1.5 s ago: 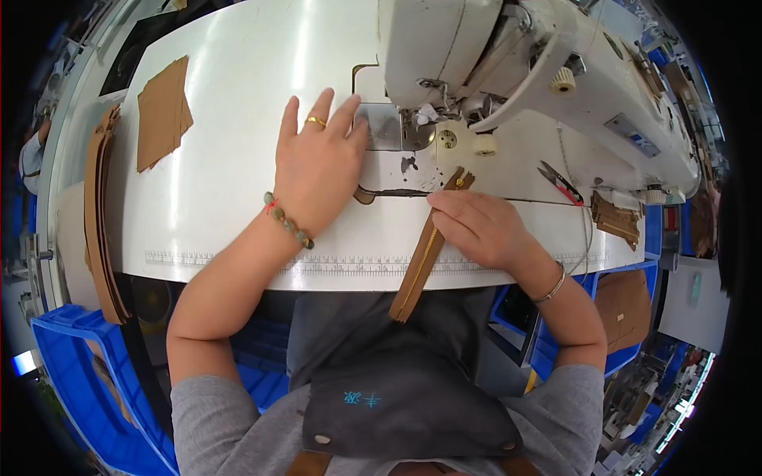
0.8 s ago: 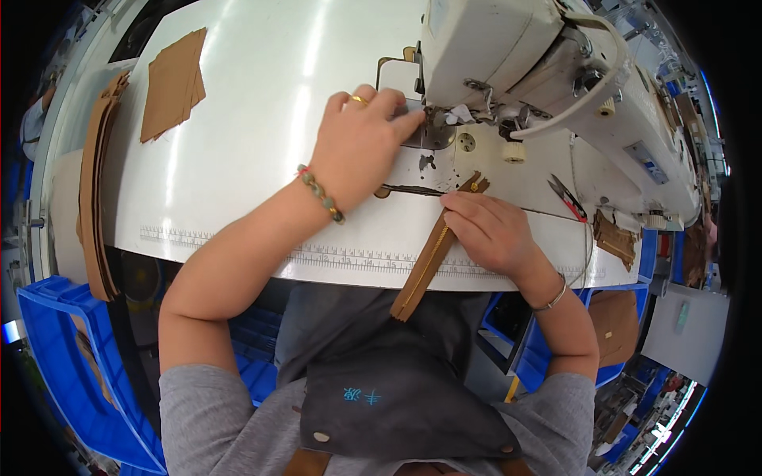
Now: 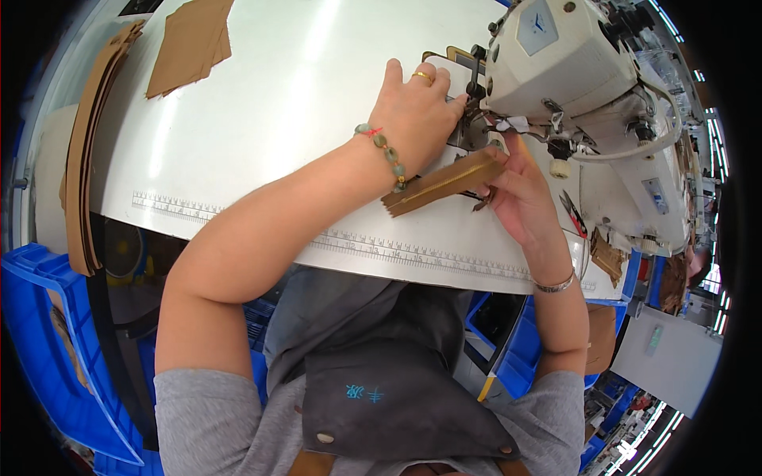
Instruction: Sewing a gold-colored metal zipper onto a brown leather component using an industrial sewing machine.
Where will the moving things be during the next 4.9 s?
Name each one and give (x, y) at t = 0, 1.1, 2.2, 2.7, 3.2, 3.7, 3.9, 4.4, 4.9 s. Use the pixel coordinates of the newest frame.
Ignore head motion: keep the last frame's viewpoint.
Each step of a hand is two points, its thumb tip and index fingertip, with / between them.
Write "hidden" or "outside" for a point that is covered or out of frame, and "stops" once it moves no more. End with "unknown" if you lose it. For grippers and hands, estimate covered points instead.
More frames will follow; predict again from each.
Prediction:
brown zipper with gold teeth: (458, 175) (439, 174) (474, 281) (476, 279) (481, 280) (482, 278) (484, 279) stops
left hand: (436, 112)/(450, 99) (426, 113)/(442, 90) (313, 171)/(315, 156) (326, 319)/(334, 288) (368, 278)/(390, 239) (400, 138)/(458, 124) (403, 127)/(461, 115) (425, 141)/(452, 135) (418, 122)/(452, 103)
right hand: (483, 178)/(484, 124) (469, 186)/(476, 137) (474, 278)/(484, 276) (478, 279)/(485, 275) (484, 278)/(488, 274) (484, 278)/(490, 274) stops

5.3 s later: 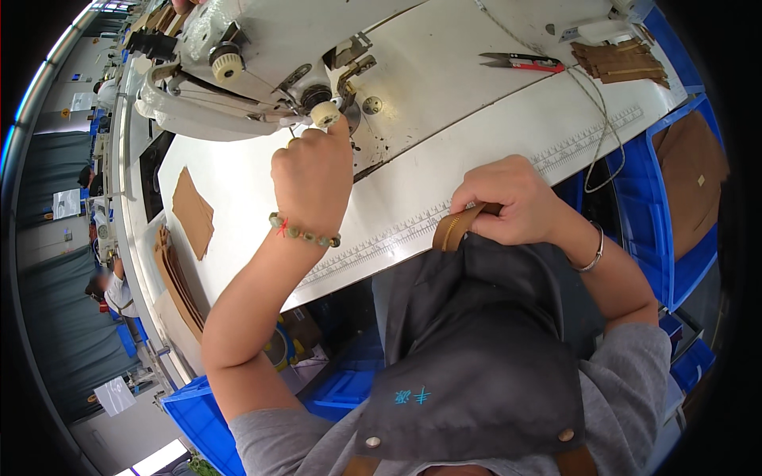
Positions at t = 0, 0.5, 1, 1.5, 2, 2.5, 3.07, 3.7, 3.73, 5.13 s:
brown zipper with gold teeth: (466, 217) (465, 218) (464, 218) (469, 217) (479, 217) (485, 213) (487, 211) (431, 234) (424, 230) (382, 179)
small brown fabric rectangle: (192, 213) (192, 213) (192, 213) (192, 213) (192, 213) (192, 213) (189, 204) (346, 209) (356, 210) (408, 185)
left hand: (315, 156)/(322, 119) (334, 134)/(331, 128) (322, 115)/(320, 121) (330, 113)/(324, 120) (243, 204)/(256, 213) (193, 228)/(199, 240) (191, 210)/(192, 212) (313, 225)/(320, 216) (320, 225)/(326, 217) (360, 187)/(344, 150)
right hand: (468, 215)/(463, 210) (466, 216)/(462, 213) (467, 216)/(463, 212) (471, 218)/(464, 211) (479, 217)/(472, 211) (491, 207)/(484, 201) (491, 207)/(483, 199) (443, 215)/(414, 209) (435, 208)/(405, 202) (401, 151)/(366, 142)

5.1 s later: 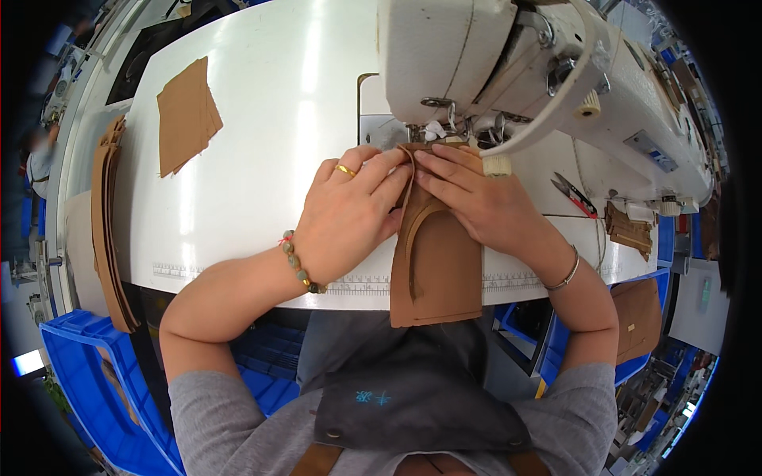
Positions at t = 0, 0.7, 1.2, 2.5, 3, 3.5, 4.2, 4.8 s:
brown zipper with gold teeth: (417, 218) (412, 218) (415, 230) (440, 330) (450, 329) (434, 229) (421, 237) (420, 236)
small brown fabric rectangle: (441, 238) (433, 245) (433, 245) (439, 222) (442, 226) stops
left hand: (387, 211)/(403, 170) (387, 209)/(406, 175) (389, 207)/(414, 163) (385, 310)/(410, 287) (411, 226)/(414, 169) (411, 232)/(407, 183) (398, 223)/(403, 171) (396, 219)/(409, 172)
right hand: (445, 202)/(423, 175) (440, 193)/(420, 171) (444, 191)/(435, 173) (440, 319)/(424, 299) (457, 313)/(437, 296) (432, 210)/(417, 188) (430, 227)/(425, 217) (430, 223)/(421, 206)

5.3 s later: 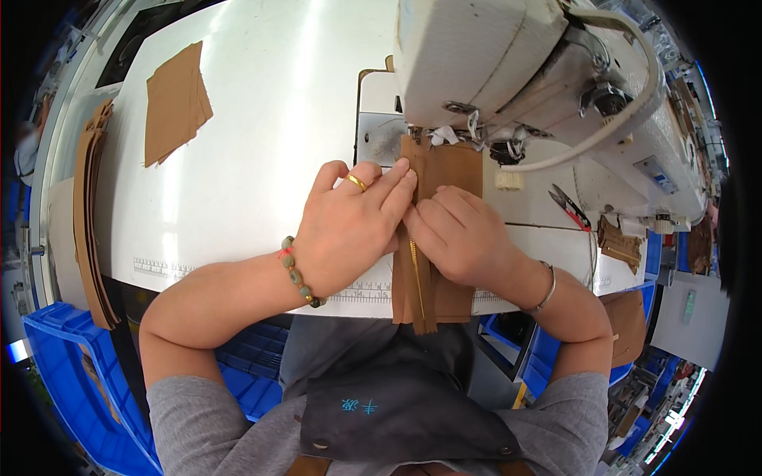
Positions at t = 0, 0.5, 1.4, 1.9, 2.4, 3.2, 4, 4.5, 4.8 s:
brown zipper with gold teeth: (413, 242) (411, 239) (415, 233) (412, 235) (417, 235) (418, 234) (420, 232) stops
left hand: (392, 222)/(408, 175) (394, 230)/(406, 162) (389, 205)/(421, 167) (385, 200)/(421, 169) (390, 200)/(421, 171) (392, 208)/(416, 178) (393, 202)/(417, 173) (398, 195)/(419, 170) (398, 202)/(417, 172)
right hand: (424, 228)/(421, 215) (425, 216)/(418, 196) (429, 233)/(428, 193) (431, 245)/(430, 203) (433, 248)/(431, 203) (432, 245)/(433, 203) (434, 243)/(434, 201) stops

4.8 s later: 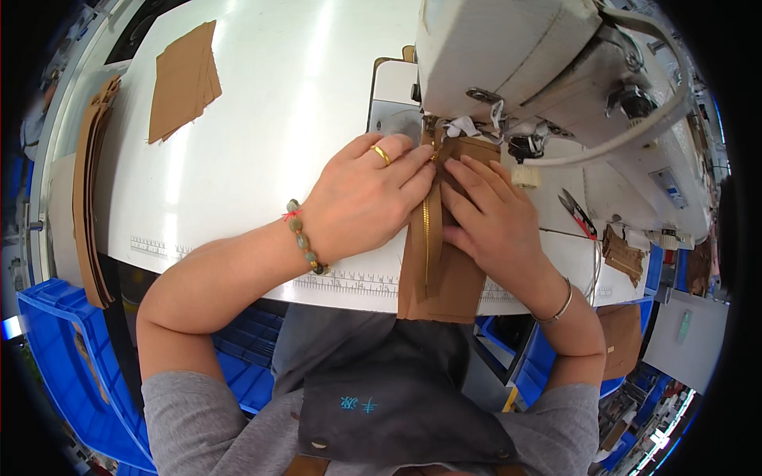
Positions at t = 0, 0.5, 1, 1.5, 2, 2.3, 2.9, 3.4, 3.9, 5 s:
brown zipper with gold teeth: (426, 220) (423, 216) (428, 222) (423, 220) (424, 223) (422, 216) (425, 221) (428, 217) (422, 217) (409, 293)
small brown fabric rectangle: (449, 230) (458, 222) (461, 227) (458, 224) (455, 228) (454, 229) (452, 231) (453, 230) (450, 228) (472, 304)
large brown leather panel with slot: hidden hidden hidden hidden hidden hidden (72, 207) (80, 177) (65, 194) (386, 293)
left hand: (406, 194)/(427, 165) (395, 254)/(422, 223) (400, 290)/(425, 257) (396, 289)/(419, 259) (391, 299)/(418, 262) (384, 303)/(419, 262) (341, 312)/(347, 284) (86, 211)/(83, 208) (67, 188)/(64, 144) (401, 205)/(420, 158)
right hand: (443, 234)/(444, 192) (421, 318)/(418, 302) (420, 314)/(418, 308) (420, 317)/(413, 310) (429, 303)/(448, 281) (417, 232)/(425, 167) (418, 260)/(429, 172) (423, 256)/(432, 168) (416, 257)/(431, 169) (417, 255)/(431, 180)

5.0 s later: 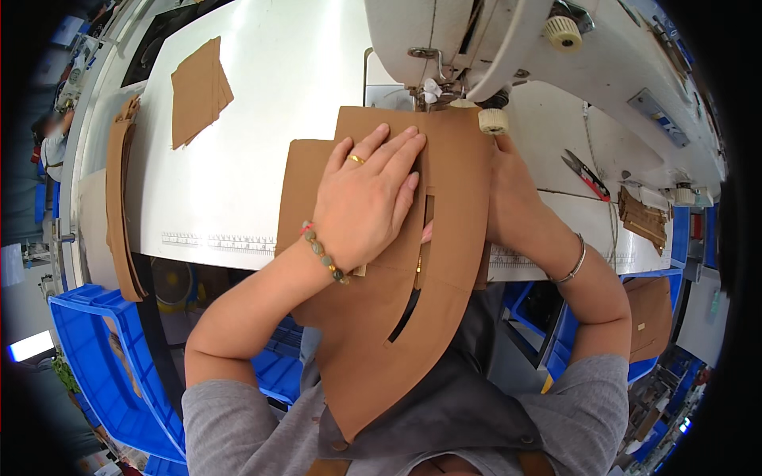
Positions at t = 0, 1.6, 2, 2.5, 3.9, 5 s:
brown zipper with gold teeth: (420, 264) (425, 198) stops
small brown fabric rectangle: (483, 271) hidden (487, 260) hidden (487, 259) (487, 252)
large brown leather panel with slot: (387, 256) (389, 215) (383, 201) (384, 201) (382, 198) (387, 195)
left hand: (404, 179)/(417, 133) (400, 103)/(398, 83) (402, 157)/(412, 120) (402, 151)/(416, 115) (392, 156)/(418, 125) (419, 167)/(421, 127)
right hand: (426, 226)/(432, 154) (450, 192)/(428, 152) (446, 190)/(428, 150) (448, 186)/(431, 151) (446, 191)/(428, 150) (438, 187)/(438, 131)

